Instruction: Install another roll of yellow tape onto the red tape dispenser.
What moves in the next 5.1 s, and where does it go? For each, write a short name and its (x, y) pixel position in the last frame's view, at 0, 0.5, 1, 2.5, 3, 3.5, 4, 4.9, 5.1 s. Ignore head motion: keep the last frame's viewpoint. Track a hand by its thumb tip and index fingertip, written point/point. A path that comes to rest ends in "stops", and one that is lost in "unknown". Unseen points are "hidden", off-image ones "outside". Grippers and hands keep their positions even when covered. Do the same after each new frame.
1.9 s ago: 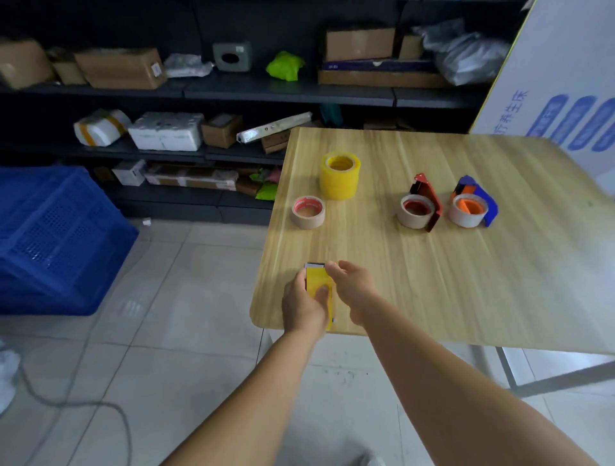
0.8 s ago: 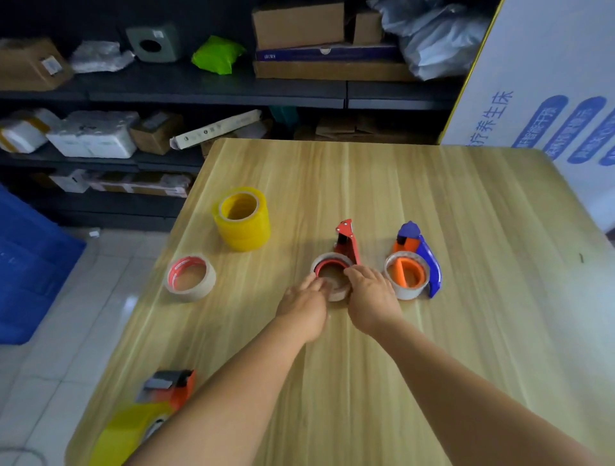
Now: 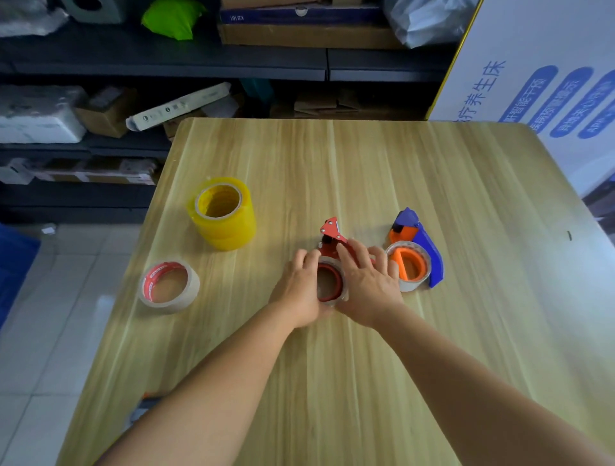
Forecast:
yellow tape roll: (220, 205) (220, 205) (220, 205) (231, 214) (257, 220) (290, 233) (307, 273) (317, 274) (316, 276)
empty tape core: (328, 282) (311, 261) (182, 263) (163, 271) stops
left hand: (337, 303)/(319, 252) (324, 292)/(296, 231) (204, 284)/(156, 243) (212, 237)/(214, 245) (250, 251)/(242, 231) (270, 207)/(270, 204) (267, 189)/(271, 203) (300, 267)/(270, 248) (301, 268)/(270, 254)
right hand: (330, 295)/(338, 240) (318, 285)/(319, 227) (217, 285)/(197, 239) (232, 241)/(229, 222) (247, 232)/(244, 217) (294, 265)/(279, 236) (294, 254)/(307, 243) (313, 295)/(338, 231) (311, 307)/(339, 236)

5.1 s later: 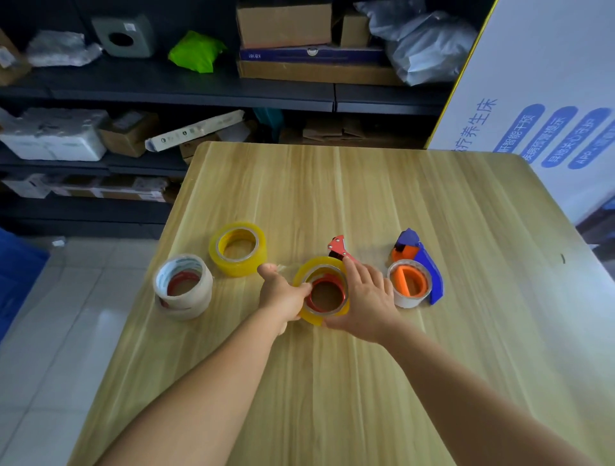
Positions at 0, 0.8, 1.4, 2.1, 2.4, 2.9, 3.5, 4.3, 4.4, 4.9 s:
red tape dispenser: (332, 277) (332, 277) (342, 275) (371, 254) (360, 280) (362, 280) (350, 277) (345, 283) (344, 277) (360, 286)
yellow tape roll: (323, 290) (327, 291) (326, 282) (361, 281) (363, 287) (365, 300) (369, 304) (357, 298) (358, 293) (370, 293)
left hand: (309, 282)/(280, 268) (306, 283)/(274, 272) (322, 267)/(314, 264) (366, 263)/(346, 227) (345, 210)/(341, 217) (323, 205)/(319, 213) (315, 234)/(330, 225) (324, 194)/(324, 192) (321, 180)/(326, 184) (338, 136)/(344, 141)
right hand: (319, 318)/(346, 252) (315, 317)/(313, 297) (328, 303)/(321, 283) (357, 264)/(355, 268) (368, 277)/(363, 291) (349, 262)/(365, 291) (356, 268)/(363, 285) (341, 295)/(364, 281) (346, 298)/(367, 282) (346, 300)/(368, 283)

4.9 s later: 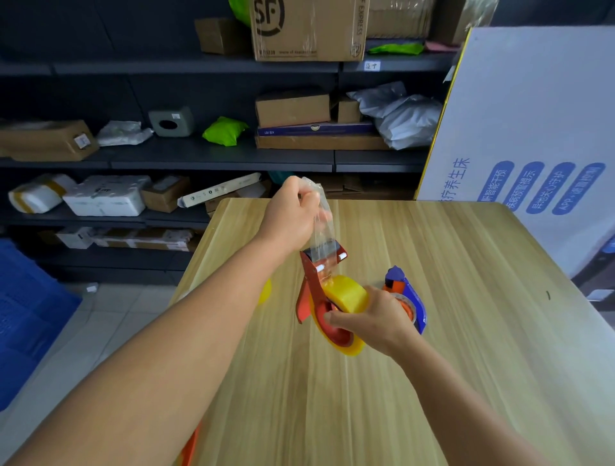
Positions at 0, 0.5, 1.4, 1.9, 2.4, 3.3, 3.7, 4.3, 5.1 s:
red tape dispenser: (318, 286) (337, 268) (331, 287) (331, 291) (334, 289) (294, 359) outside outside outside
yellow tape roll: (345, 309) (349, 292) (349, 312) (349, 314) (352, 315) (317, 405) outside outside outside
left hand: (312, 190)/(317, 193) (371, 176)/(374, 183) (302, 138)/(305, 143) (264, 223)/(264, 213) (270, 252)/(278, 244) (245, 331)/(255, 333) (231, 437)/(246, 419) outside outside
right hand: (324, 313)/(345, 303) (328, 284)/(349, 277) (341, 329)/(355, 310) (343, 331)/(347, 307) (355, 333)/(353, 314) (316, 430)/(328, 392) outside outside outside/(255, 451)

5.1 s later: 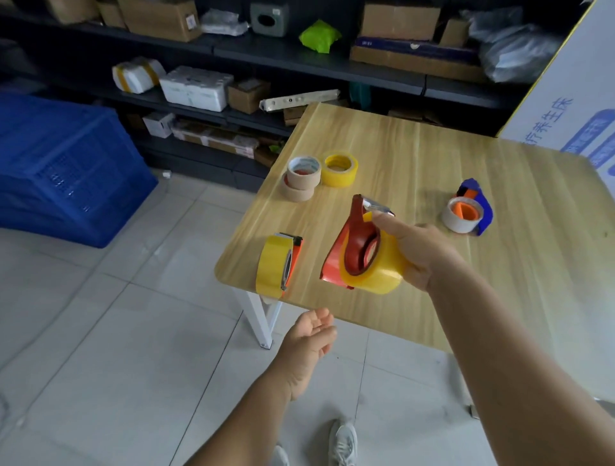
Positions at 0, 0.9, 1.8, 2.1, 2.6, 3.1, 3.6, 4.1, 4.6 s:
red tape dispenser: (354, 244) (416, 207) (421, 201) (420, 202) (419, 203) (414, 203) (393, 218) (378, 230) (348, 267)
yellow tape roll: (376, 256) (452, 230) (451, 225) (450, 226) (452, 229) (446, 228) (434, 223) (421, 222) (372, 247)
left hand: (338, 331)/(335, 312) (366, 221)/(358, 206) (385, 212)/(374, 203) (366, 215)/(367, 212) (377, 212)/(378, 207) (354, 213)/(358, 205) (352, 244)/(355, 231) (341, 262)/(337, 249) (348, 310)/(344, 284)
right hand: (364, 211)/(380, 227) (460, 204)/(451, 209) (469, 200)/(453, 203) (469, 201)/(453, 204) (473, 201)/(449, 201) (473, 180)/(449, 198) (457, 195)/(466, 196) (453, 181)/(439, 190) (383, 226)/(363, 228)

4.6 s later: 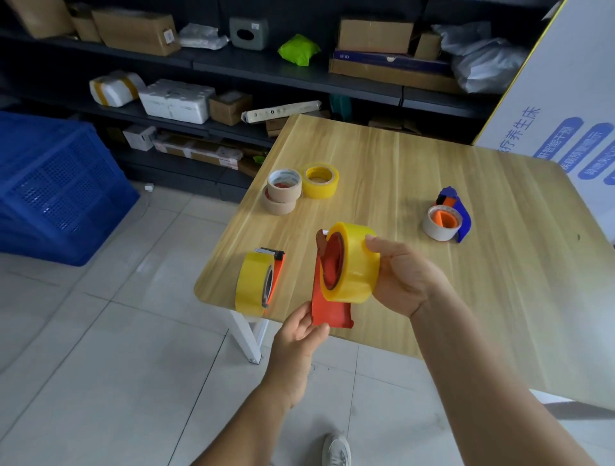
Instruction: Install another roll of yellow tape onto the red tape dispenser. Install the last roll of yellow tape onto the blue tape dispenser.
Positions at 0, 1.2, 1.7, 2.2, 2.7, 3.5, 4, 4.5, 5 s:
red tape dispenser: (327, 283) (300, 305) (305, 302) (310, 302) (310, 300) (315, 291) (319, 271) (316, 265) (316, 265)
yellow tape roll: (350, 262) (306, 285) (309, 278) (309, 283) (308, 286) (309, 280) (309, 271) (302, 271) (302, 271)
left hand: (329, 328)/(325, 300) (293, 327)/(291, 318) (296, 316)/(294, 313) (295, 309)/(303, 312) (300, 317)/(304, 307) (294, 288)/(296, 298) (320, 278)/(297, 256) (375, 254)/(367, 221) (434, 228)/(428, 204)
right hand: (359, 242)/(340, 243) (304, 277)/(296, 270) (306, 269)/(299, 260) (306, 280)/(304, 267) (303, 283)/(309, 272) (303, 280)/(310, 281) (325, 270)/(334, 263) (392, 247)/(410, 224) (448, 221)/(451, 209)

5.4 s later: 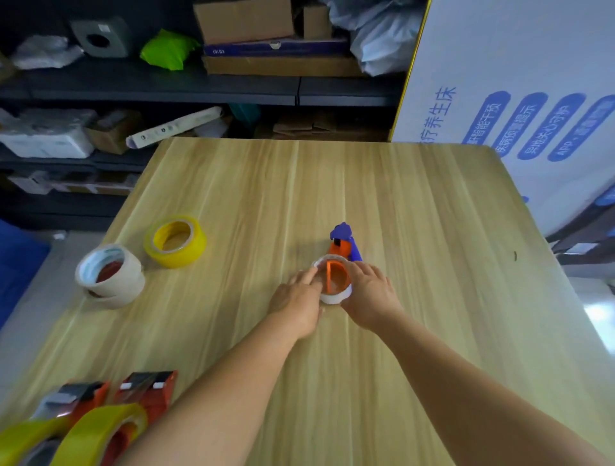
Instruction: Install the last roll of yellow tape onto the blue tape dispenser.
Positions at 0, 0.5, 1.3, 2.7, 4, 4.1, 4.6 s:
yellow tape roll: (176, 241) (176, 241) (176, 241) (229, 245) (264, 252) (266, 254) (277, 273)
empty tape core: (333, 280) (318, 293) (274, 272) (172, 285) stops
left hand: (321, 302)/(321, 276) (328, 311)/(301, 259) (291, 295)/(261, 248) (209, 263)/(196, 236) (252, 227)/(246, 217) (251, 224)/(249, 224) (231, 187)/(237, 194)
right hand: (340, 295)/(339, 261) (322, 309)/(316, 261) (282, 293)/(284, 241) (245, 251)/(240, 239) (266, 255)/(257, 251) (268, 255)/(257, 253) (267, 230)/(277, 262)

